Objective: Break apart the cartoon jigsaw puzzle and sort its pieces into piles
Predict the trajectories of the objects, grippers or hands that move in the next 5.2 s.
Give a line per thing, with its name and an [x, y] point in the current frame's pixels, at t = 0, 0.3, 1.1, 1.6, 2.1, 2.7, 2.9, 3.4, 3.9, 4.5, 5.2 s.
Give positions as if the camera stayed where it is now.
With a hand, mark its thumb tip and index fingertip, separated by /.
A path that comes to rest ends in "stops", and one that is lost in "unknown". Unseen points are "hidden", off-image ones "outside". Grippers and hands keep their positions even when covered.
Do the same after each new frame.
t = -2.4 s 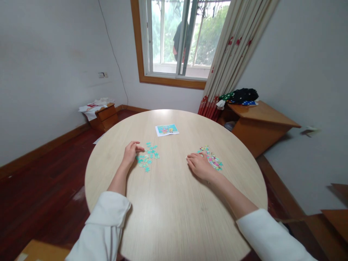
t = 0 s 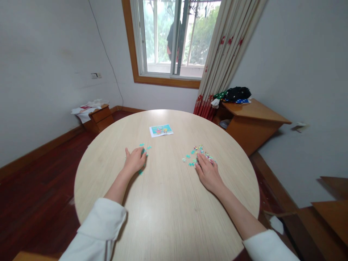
black and yellow puzzle piece: hidden hidden hidden [195, 149] [193, 146] [188, 147] stops
left hand: [145, 153]/[146, 149] [141, 151]/[142, 148] [158, 157]/[160, 154] [157, 156]/[159, 153] [157, 156]/[159, 154] [156, 156]/[158, 153] [158, 158]/[160, 154] [163, 163]/[163, 155] [162, 160]/[163, 154] [160, 159]/[162, 153] [160, 159]/[161, 154]
right hand: [197, 165]/[195, 154] [205, 162]/[207, 152] [200, 148]/[197, 147] [196, 149]/[195, 149] [194, 145]/[193, 146] [188, 146]/[189, 145] [189, 143]/[188, 144] [177, 162]/[179, 152] [166, 171]/[167, 159] [173, 165]/[175, 154] [185, 157]/[190, 148]

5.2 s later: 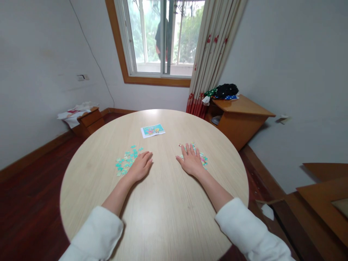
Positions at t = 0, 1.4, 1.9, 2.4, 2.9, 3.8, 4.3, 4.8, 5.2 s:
left hand: [151, 160]/[153, 155] [146, 159]/[143, 153] [141, 158]/[135, 152] [143, 158]/[138, 152] [143, 157]/[137, 152] [142, 157]/[139, 152] [142, 156]/[143, 157] [141, 159]/[140, 161] [142, 158]/[141, 161]
right hand: [177, 156]/[182, 146] [177, 157]/[182, 147] [179, 154]/[185, 146] [191, 150]/[197, 144] [206, 146]/[203, 145] [192, 163]/[193, 160] [191, 161]/[191, 161] [191, 164]/[191, 162] [191, 164]/[189, 161]

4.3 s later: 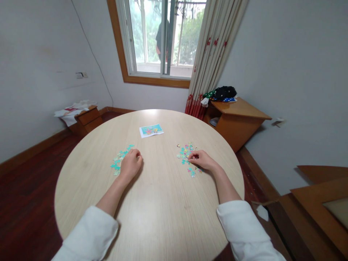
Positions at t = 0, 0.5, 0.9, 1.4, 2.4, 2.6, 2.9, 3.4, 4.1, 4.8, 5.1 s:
teal patterned puzzle piece: hidden hidden hidden hidden [187, 162] [181, 158] [164, 162] [164, 164] [165, 164] [164, 162] [163, 161]
left hand: [140, 156]/[140, 157] [139, 159]/[138, 160] [139, 158]/[139, 161] [140, 156]/[139, 159] [141, 157]/[140, 160] [149, 156]/[146, 161] [161, 160]/[161, 165] [166, 164]/[161, 169] [167, 167]/[163, 172] [164, 164]/[163, 169] [163, 164]/[162, 168]
right hand: [188, 161]/[189, 162] [189, 165]/[188, 162] [189, 164]/[187, 162] [189, 164]/[187, 161] [187, 165]/[187, 162] [180, 160]/[182, 159] [165, 164]/[166, 163] [164, 161]/[163, 155] [163, 160]/[164, 162] [164, 161]/[162, 160] [163, 165]/[161, 158]

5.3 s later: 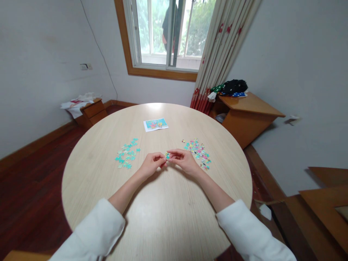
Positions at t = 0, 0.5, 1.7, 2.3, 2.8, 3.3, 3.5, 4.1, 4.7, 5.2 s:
teal patterned puzzle piece: [168, 156] [168, 156] [168, 155] [167, 156] [167, 161] [167, 163] stops
left hand: [168, 159]/[167, 164] [167, 157]/[166, 163] [167, 157]/[166, 154] [167, 157]/[166, 156] [167, 163]/[166, 161] [167, 164]/[166, 163] [167, 165]/[165, 164] [166, 165]/[166, 164] [166, 164]/[166, 164] [165, 165]/[164, 166]
right hand: [168, 161]/[166, 153] [168, 159]/[166, 154] [168, 158]/[166, 152] [169, 158]/[166, 153] [168, 163]/[167, 161] [168, 165]/[167, 163] [169, 165]/[167, 164] [169, 165]/[168, 164] [170, 166]/[169, 164] [201, 150]/[201, 151]

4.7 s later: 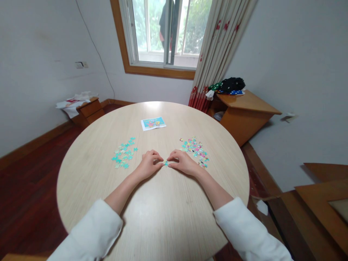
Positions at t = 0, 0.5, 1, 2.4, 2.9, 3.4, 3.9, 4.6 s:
yellow puzzle piece with dark markings: hidden hidden hidden hidden [201, 143] [181, 148] [166, 159] [164, 158]
left hand: [164, 163]/[164, 163] [163, 164]/[162, 165] [164, 164]/[163, 165] [160, 161]/[161, 163] [160, 161]/[161, 162] [160, 157]/[161, 158] [167, 163]/[168, 160] [166, 163]/[167, 158]
right hand: [168, 165]/[167, 163] [199, 148]/[199, 150] [197, 153]/[198, 153] [204, 142]/[204, 142] [202, 144]/[200, 143] [181, 147]/[179, 142] [167, 158]/[161, 150] [165, 159]/[165, 142]

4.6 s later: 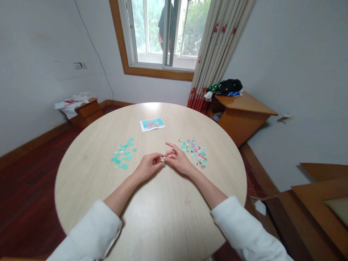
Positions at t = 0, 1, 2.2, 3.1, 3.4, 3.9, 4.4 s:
yellow-green puzzle piece: hidden hidden hidden [189, 148] [186, 147] [162, 157] [161, 157]
left hand: [164, 163]/[165, 158] [155, 158]/[159, 159] [155, 159]/[160, 161] [157, 160]/[160, 159] stops
right hand: [164, 159]/[164, 143] [168, 168]/[168, 168] [190, 146]/[189, 145] [190, 147]/[190, 146] [184, 145]/[185, 145] [163, 156]/[161, 157] [163, 156]/[160, 157]

